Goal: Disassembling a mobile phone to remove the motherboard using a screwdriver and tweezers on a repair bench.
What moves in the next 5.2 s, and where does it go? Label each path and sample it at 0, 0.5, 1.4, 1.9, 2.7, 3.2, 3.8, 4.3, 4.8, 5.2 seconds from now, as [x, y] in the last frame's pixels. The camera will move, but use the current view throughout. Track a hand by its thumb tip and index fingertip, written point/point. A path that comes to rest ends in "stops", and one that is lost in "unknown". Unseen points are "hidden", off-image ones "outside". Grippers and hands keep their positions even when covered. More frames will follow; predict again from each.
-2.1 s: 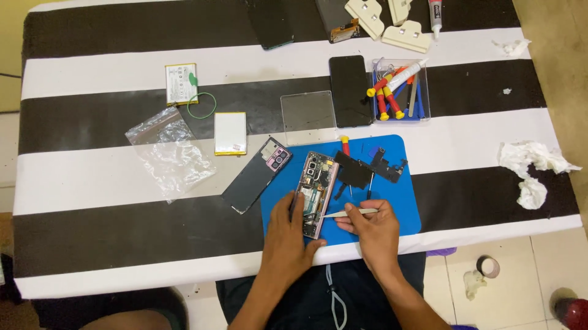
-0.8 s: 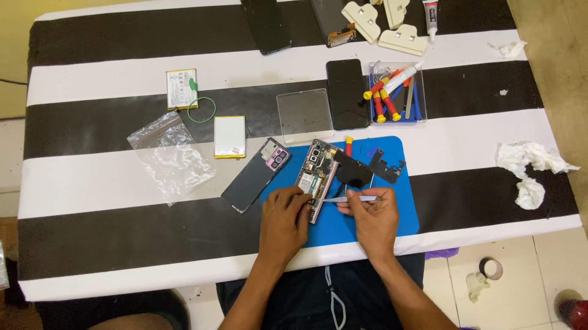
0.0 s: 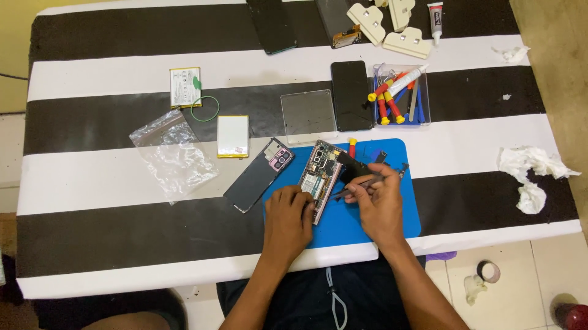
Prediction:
metal tweezers: [356, 188] [339, 180] [341, 182] [368, 174] [342, 183] [333, 183] [356, 188] [368, 197] [369, 196] [350, 162]
left hand: [311, 205]/[311, 203] [312, 205]/[307, 201] [312, 206]/[310, 201] [318, 209]/[315, 201] [306, 209]/[309, 200] [307, 217]/[298, 189] [307, 218]/[299, 194] [324, 207]/[308, 178] [327, 210]/[310, 170] [328, 212]/[313, 181]
right hand: [355, 185]/[372, 167] [339, 179]/[345, 157] [341, 175]/[349, 159] [370, 172]/[384, 152] [344, 178]/[351, 149] [323, 182]/[328, 148] [352, 189]/[372, 159] [370, 196]/[391, 173] [370, 194]/[390, 171] [354, 161]/[366, 131]

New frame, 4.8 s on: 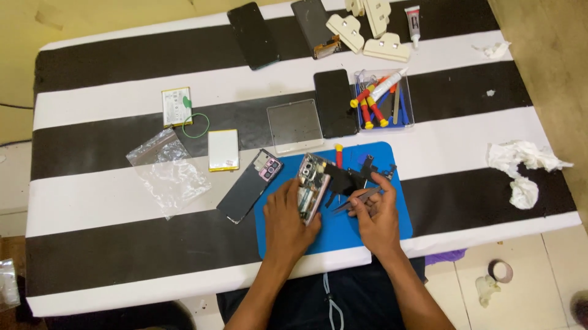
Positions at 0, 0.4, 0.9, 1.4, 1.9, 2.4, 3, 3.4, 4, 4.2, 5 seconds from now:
metal tweezers: [356, 200] [334, 168] [322, 169] [325, 165] [326, 161] [323, 162] [322, 163] [323, 164] [321, 167] [319, 167] [325, 164]
left hand: [317, 216]/[297, 178] [318, 219]/[301, 189] stops
right hand: [357, 198]/[375, 174] [337, 167]/[346, 137] [320, 170]/[327, 134] [323, 164]/[333, 130] [323, 162]/[333, 130] [321, 165]/[331, 128] [320, 163]/[328, 130] [321, 166]/[330, 129] [317, 172]/[325, 136] [316, 171]/[324, 132] [324, 165]/[333, 130]

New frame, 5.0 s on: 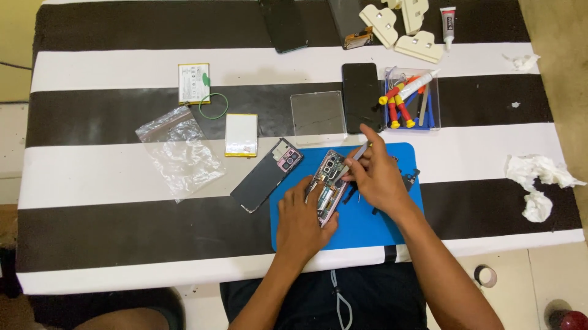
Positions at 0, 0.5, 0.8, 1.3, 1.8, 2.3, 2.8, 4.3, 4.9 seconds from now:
metal tweezers: [352, 161] [357, 168] [355, 167] [380, 205] stops
left hand: [334, 214]/[320, 184] [334, 214]/[321, 184] [334, 213]/[320, 184] [334, 212]/[327, 190] [339, 206]/[329, 185] [345, 199]/[336, 178] [343, 201]/[338, 180] [323, 207]/[321, 190] [313, 218]/[312, 203]
right hand: [351, 161]/[365, 127] [357, 166]/[379, 140] [355, 164]/[375, 138] [382, 202]/[397, 173] [382, 202]/[397, 177] [382, 202]/[395, 177] [383, 202]/[397, 176] [382, 202]/[395, 177] [379, 202]/[392, 177]

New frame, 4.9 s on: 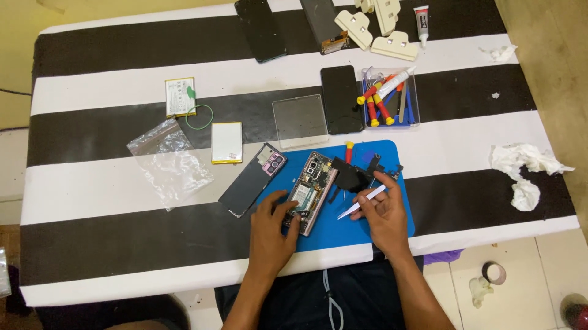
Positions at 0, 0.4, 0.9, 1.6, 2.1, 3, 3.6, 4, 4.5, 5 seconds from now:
metal tweezers: [362, 202] [362, 202] [364, 201] [339, 216] [331, 227] [334, 232] [344, 222] [344, 225] [343, 211] [344, 212]
left hand: [298, 217]/[297, 203] [298, 217]/[295, 205] [296, 211]/[296, 200] [303, 206]/[300, 194] [303, 208]/[299, 193] [306, 213]/[303, 201] [307, 218]/[305, 209] stops
right hand: [361, 198]/[373, 173] [361, 197]/[373, 173] [365, 198]/[380, 173] [336, 216]/[340, 209] [331, 239]/[333, 235] [334, 245]/[338, 244] [337, 227]/[343, 224] [336, 231]/[343, 230] [337, 215]/[341, 212] [337, 216]/[343, 214]

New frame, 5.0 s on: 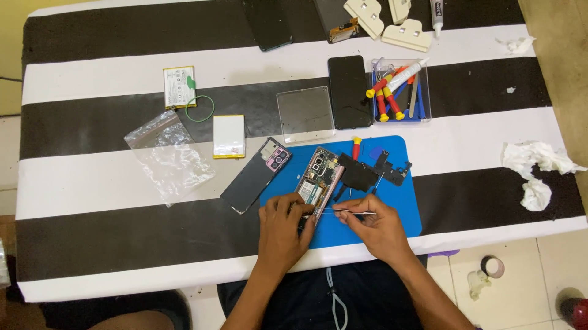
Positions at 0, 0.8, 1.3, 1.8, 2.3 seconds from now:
metal tweezers: [350, 212] [351, 217] [345, 212] [364, 218] [369, 210]
left hand: [310, 216]/[310, 211] [310, 218]/[310, 211] [307, 217]/[315, 213] [316, 222]/[314, 208] [302, 213]/[300, 197]
right hand: [343, 216]/[349, 213] [342, 219]/[348, 219] [340, 213]/[346, 212] [355, 223]/[361, 220] [365, 213]/[368, 207]

